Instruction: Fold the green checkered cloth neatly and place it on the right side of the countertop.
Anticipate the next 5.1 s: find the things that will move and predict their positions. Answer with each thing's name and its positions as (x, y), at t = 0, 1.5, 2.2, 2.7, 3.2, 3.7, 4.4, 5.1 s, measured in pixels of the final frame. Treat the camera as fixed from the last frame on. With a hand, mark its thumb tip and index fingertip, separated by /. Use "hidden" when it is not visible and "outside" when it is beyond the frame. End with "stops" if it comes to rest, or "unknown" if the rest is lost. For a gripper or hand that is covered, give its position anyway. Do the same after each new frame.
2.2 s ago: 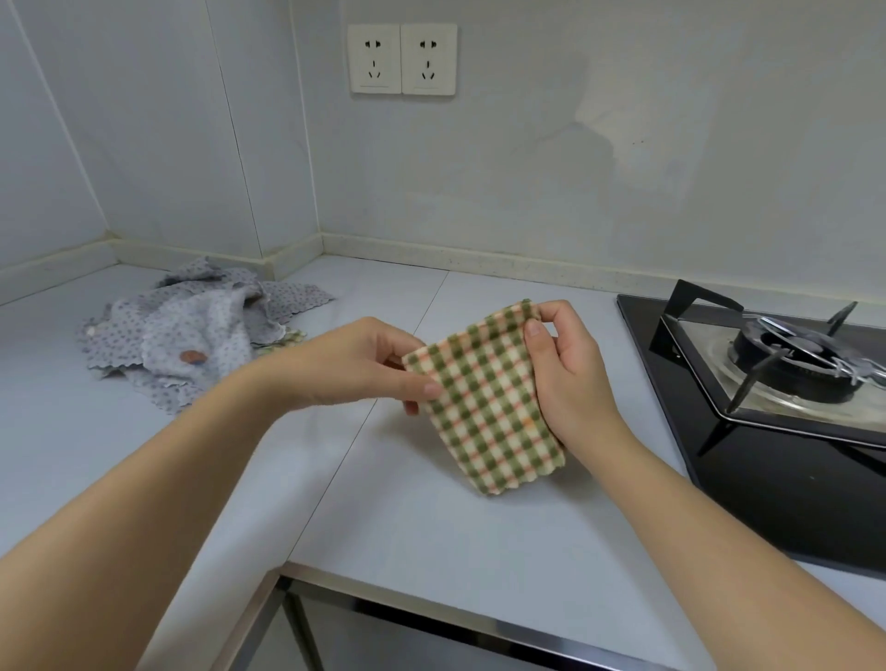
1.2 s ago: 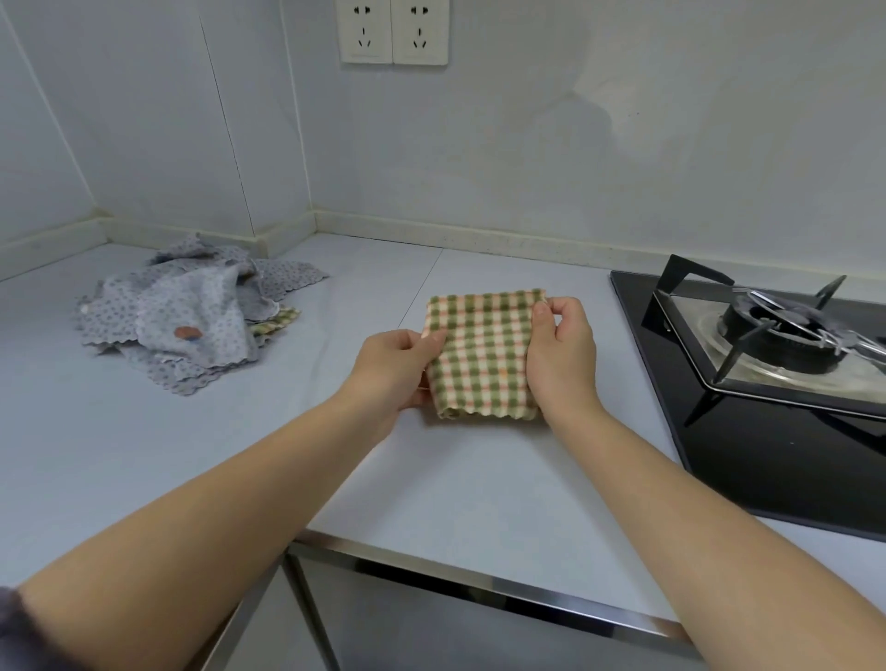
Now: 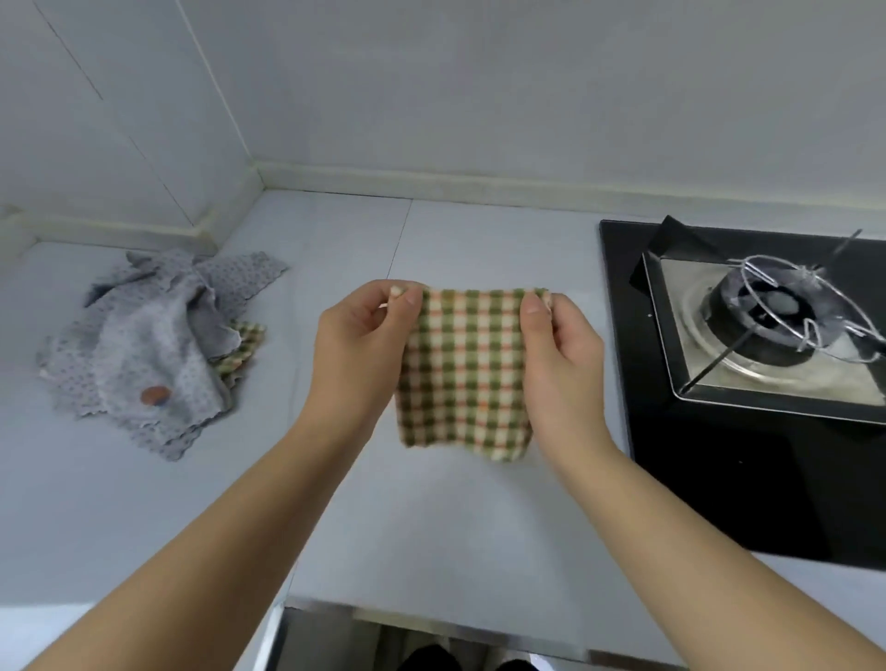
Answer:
green checkered cloth: (468, 371) outside outside outside outside outside stops
left hand: (412, 288)/(433, 302) outside outside outside outside outside outside outside
right hand: (527, 298)/(522, 337) outside outside outside outside outside outside outside

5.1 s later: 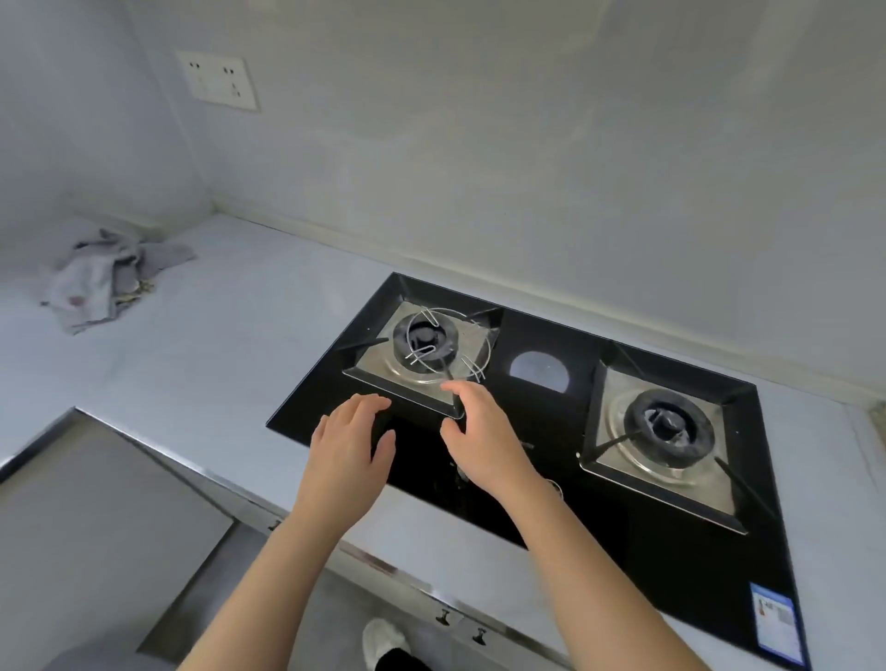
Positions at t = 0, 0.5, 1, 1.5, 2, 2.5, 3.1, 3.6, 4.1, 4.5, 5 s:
green checkered cloth: (134, 293) (134, 293) (134, 293) (129, 296) (137, 302) (142, 300) (213, 311) (217, 310) (218, 312) (212, 318) (210, 349)
left hand: (386, 430)/(387, 401) (235, 339)/(239, 325) (109, 307)/(122, 300) (107, 288)/(120, 288) (113, 292)/(123, 291) (97, 290)/(109, 281) (99, 293)/(107, 284) (131, 293)/(141, 289) (205, 337)/(215, 314) (187, 317)/(191, 321) (174, 316)/(182, 311)
right hand: (443, 415)/(438, 378) (287, 314)/(282, 296) (157, 306)/(162, 300) (131, 290)/(139, 285) (154, 298)/(157, 294) (177, 305)/(191, 307) (271, 332)/(270, 337) (231, 331)/(241, 319) (234, 344)/(240, 313) (248, 340)/(246, 330) (231, 315)/(229, 315)

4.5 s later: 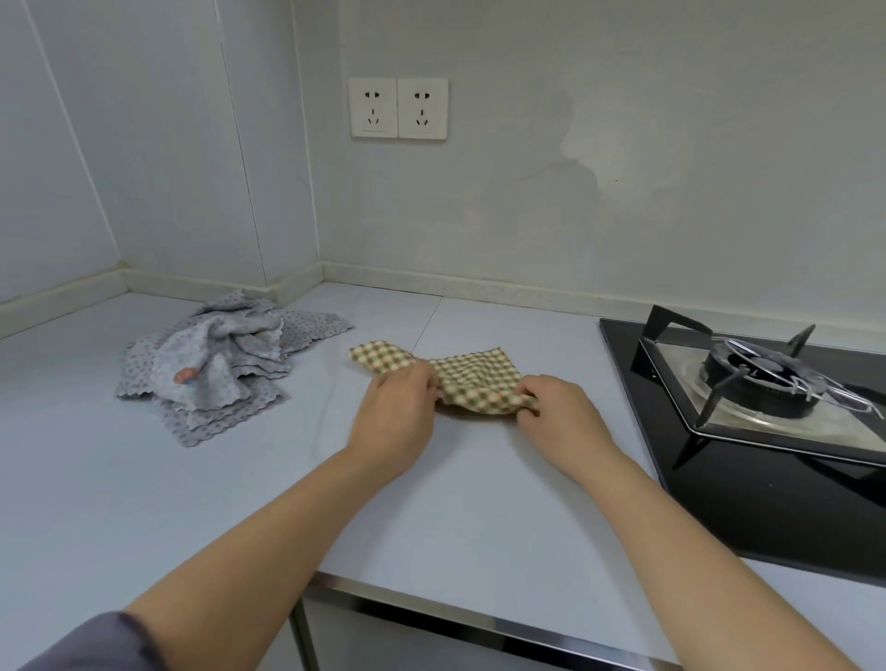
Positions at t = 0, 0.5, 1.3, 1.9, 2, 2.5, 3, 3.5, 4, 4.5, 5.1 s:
green checkered cloth: (464, 379) (510, 420) (465, 415) (458, 392) (459, 390) (441, 438) (467, 409) (474, 395) (474, 417) (475, 418) (464, 416)
left hand: (428, 380)/(433, 386) (450, 367)/(446, 363) (382, 375)/(381, 379) (427, 421)/(421, 413) (412, 400)/(409, 408) (414, 400)/(411, 412) (449, 444)/(447, 402) (358, 403)/(404, 368) (396, 388)/(402, 374) (370, 402)/(397, 387) (364, 375)/(356, 382)
right hand: (528, 407)/(512, 394) (559, 351)/(541, 356) (526, 409)/(512, 395) (471, 455)/(470, 389) (469, 451)/(471, 389) (534, 421)/(556, 429) (547, 395)/(534, 395) (571, 384)/(565, 365) (556, 372)/(556, 390) (571, 375)/(567, 378) (563, 383)/(570, 382)

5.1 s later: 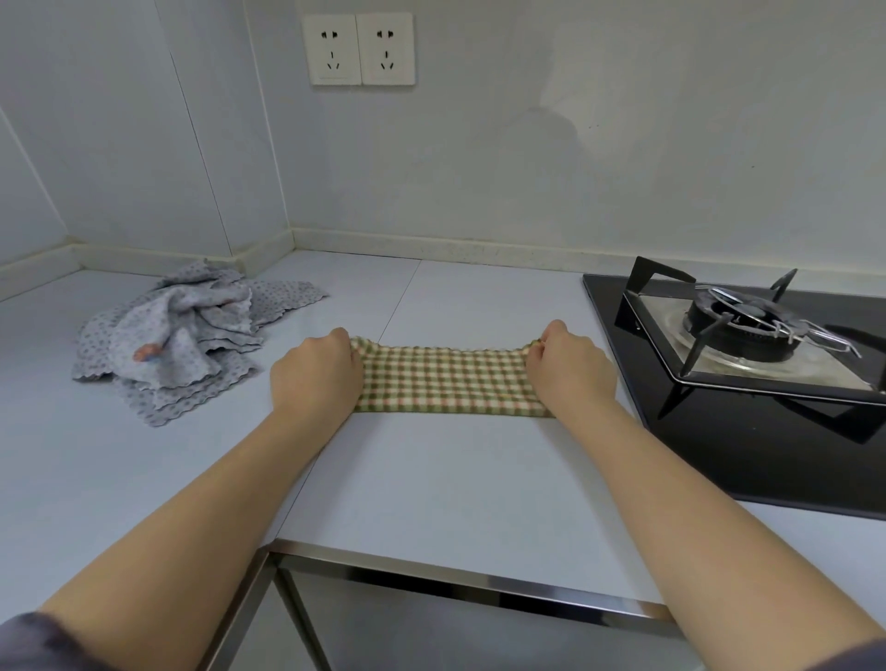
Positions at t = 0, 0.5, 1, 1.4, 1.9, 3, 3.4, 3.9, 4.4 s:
green checkered cloth: (447, 379) (434, 373) (462, 375) (450, 353) (446, 354) (438, 395) (433, 399) (460, 374) (445, 366)
left hand: (340, 343)/(332, 351) (370, 359)/(376, 326) (469, 428)/(466, 395) (432, 361)/(430, 381) (426, 367)/(422, 378) (394, 364)/(396, 369) (401, 350)/(390, 348) (430, 382)/(422, 386) (410, 318)/(408, 344)
right hand: (546, 339)/(553, 338) (488, 371)/(481, 353) (512, 339)/(519, 373) (485, 395)/(459, 350) (476, 388)/(471, 374) (477, 366)/(494, 386) (466, 374)/(437, 356) (514, 379)/(464, 332) (452, 373)/(445, 365)

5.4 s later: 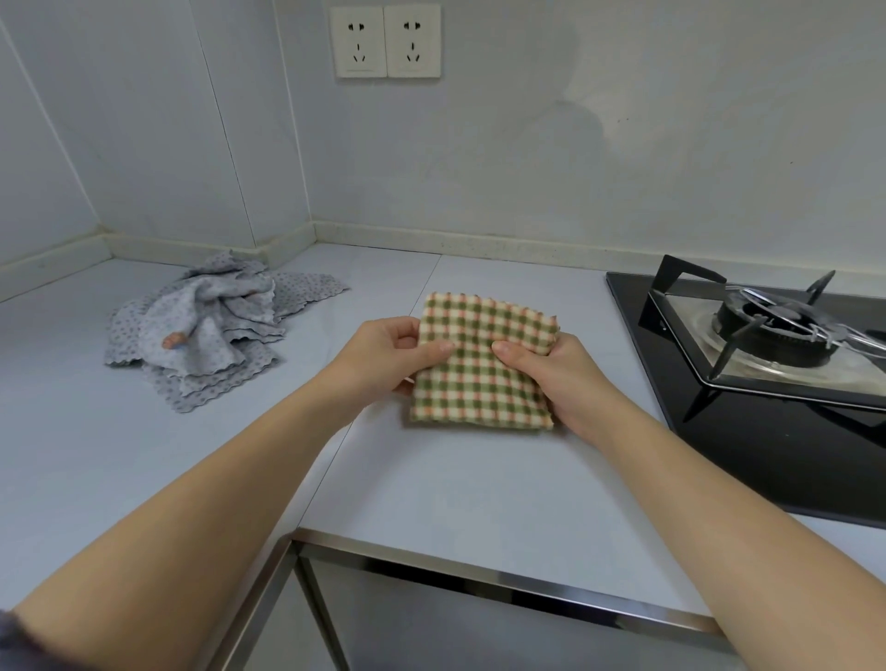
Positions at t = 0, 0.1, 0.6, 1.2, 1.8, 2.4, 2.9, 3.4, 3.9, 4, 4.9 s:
green checkered cloth: (482, 362) (480, 361) (470, 362) (487, 340) (755, 164) outside outside outside outside outside outside
left hand: (447, 337)/(445, 346) (443, 333)/(443, 348) (437, 369)/(424, 363) (454, 347)/(423, 314) (697, 216)/(672, 218) outside outside outside outside outside outside
right hand: (488, 346)/(486, 335) (489, 344)/(488, 335) (485, 339)/(487, 331) (499, 331)/(496, 310) (779, 154)/(770, 123) outside outside outside outside outside outside

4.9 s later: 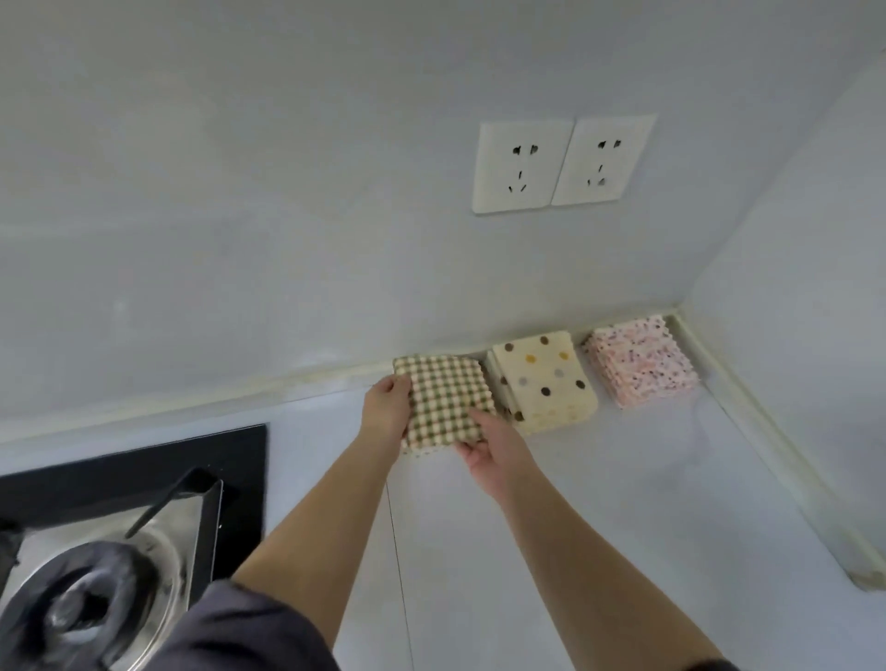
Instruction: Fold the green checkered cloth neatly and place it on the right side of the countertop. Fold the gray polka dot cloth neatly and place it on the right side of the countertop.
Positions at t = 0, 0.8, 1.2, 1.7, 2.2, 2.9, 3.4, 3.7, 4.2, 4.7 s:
left hand: (404, 379)/(419, 385) (431, 420)/(416, 383) (398, 438)/(378, 400) outside outside outside outside outside outside outside
right hand: (458, 413)/(461, 405) (444, 412)/(447, 369) (440, 417)/(450, 373) outside/(97, 653) outside outside outside outside outside outside

